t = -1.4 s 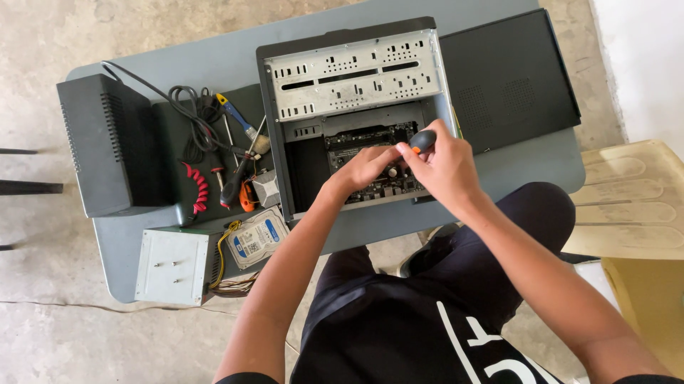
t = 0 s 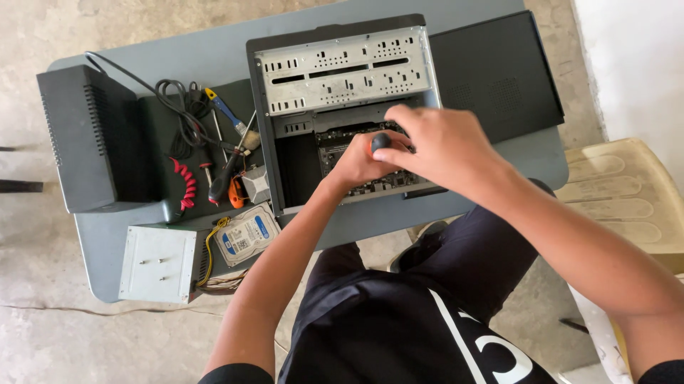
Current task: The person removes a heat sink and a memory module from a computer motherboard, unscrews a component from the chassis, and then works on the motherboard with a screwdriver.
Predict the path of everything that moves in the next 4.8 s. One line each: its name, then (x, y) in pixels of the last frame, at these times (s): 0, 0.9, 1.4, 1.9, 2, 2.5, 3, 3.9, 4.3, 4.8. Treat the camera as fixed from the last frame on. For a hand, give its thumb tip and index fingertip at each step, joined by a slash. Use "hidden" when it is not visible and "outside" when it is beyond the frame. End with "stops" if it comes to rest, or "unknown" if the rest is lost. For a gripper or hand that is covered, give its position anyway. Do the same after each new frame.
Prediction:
orange and black screwdriver: (377, 147) (387, 147) (393, 150) (370, 144) (375, 147) (397, 144) (398, 146) (380, 124) (358, 113) (355, 110)
black plastic heat sink bracket: hidden hidden hidden hidden hidden hidden hidden (384, 160) (369, 161) (371, 158)
left hand: (409, 161)/(404, 149) (401, 158)/(392, 154) (401, 160)/(399, 148) (404, 158)/(399, 148) (401, 161)/(393, 152) (403, 160)/(399, 149) (405, 162)/(401, 141) (390, 134)/(385, 116) (370, 122)/(363, 106) (368, 121)/(361, 104)
right hand: (385, 149)/(393, 126) (399, 136)/(392, 137) (389, 139)/(381, 125) (380, 151)/(379, 121) (371, 160)/(371, 127) (393, 142)/(403, 115) (398, 145)/(407, 131) (416, 128)/(407, 137) (362, 168)/(384, 173) (372, 158)/(384, 168)

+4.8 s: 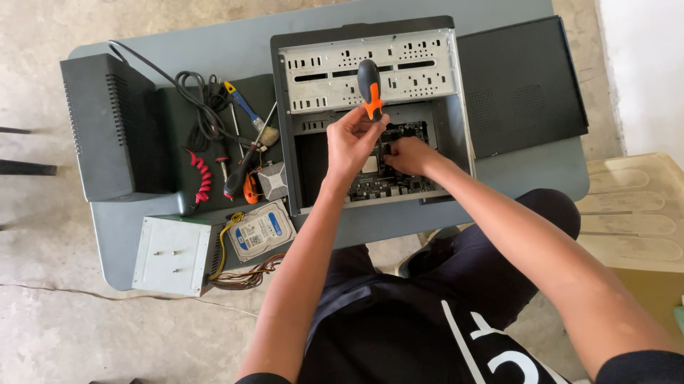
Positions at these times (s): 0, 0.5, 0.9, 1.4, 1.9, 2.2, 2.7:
orange and black screwdriver: (373, 107) (384, 122) (390, 128) (372, 117) (344, 158) (366, 166) (388, 177)
black plastic heat sink bracket: (385, 156) (446, 143) (434, 135) (417, 133) (392, 168) (410, 183) (426, 190)
left hand: (385, 118)/(379, 101) (408, 130)/(398, 133) (423, 136)/(398, 151) (410, 123)/(386, 136) (385, 156)/(361, 175) (408, 169)/(379, 186) (423, 182)/(399, 199)
right hand: (385, 156)/(397, 167) (442, 154)/(456, 164) (425, 145)/(442, 160) (498, 149)/(502, 149) (501, 156)/(504, 161) (496, 125)/(496, 123) (437, 183)/(438, 175)

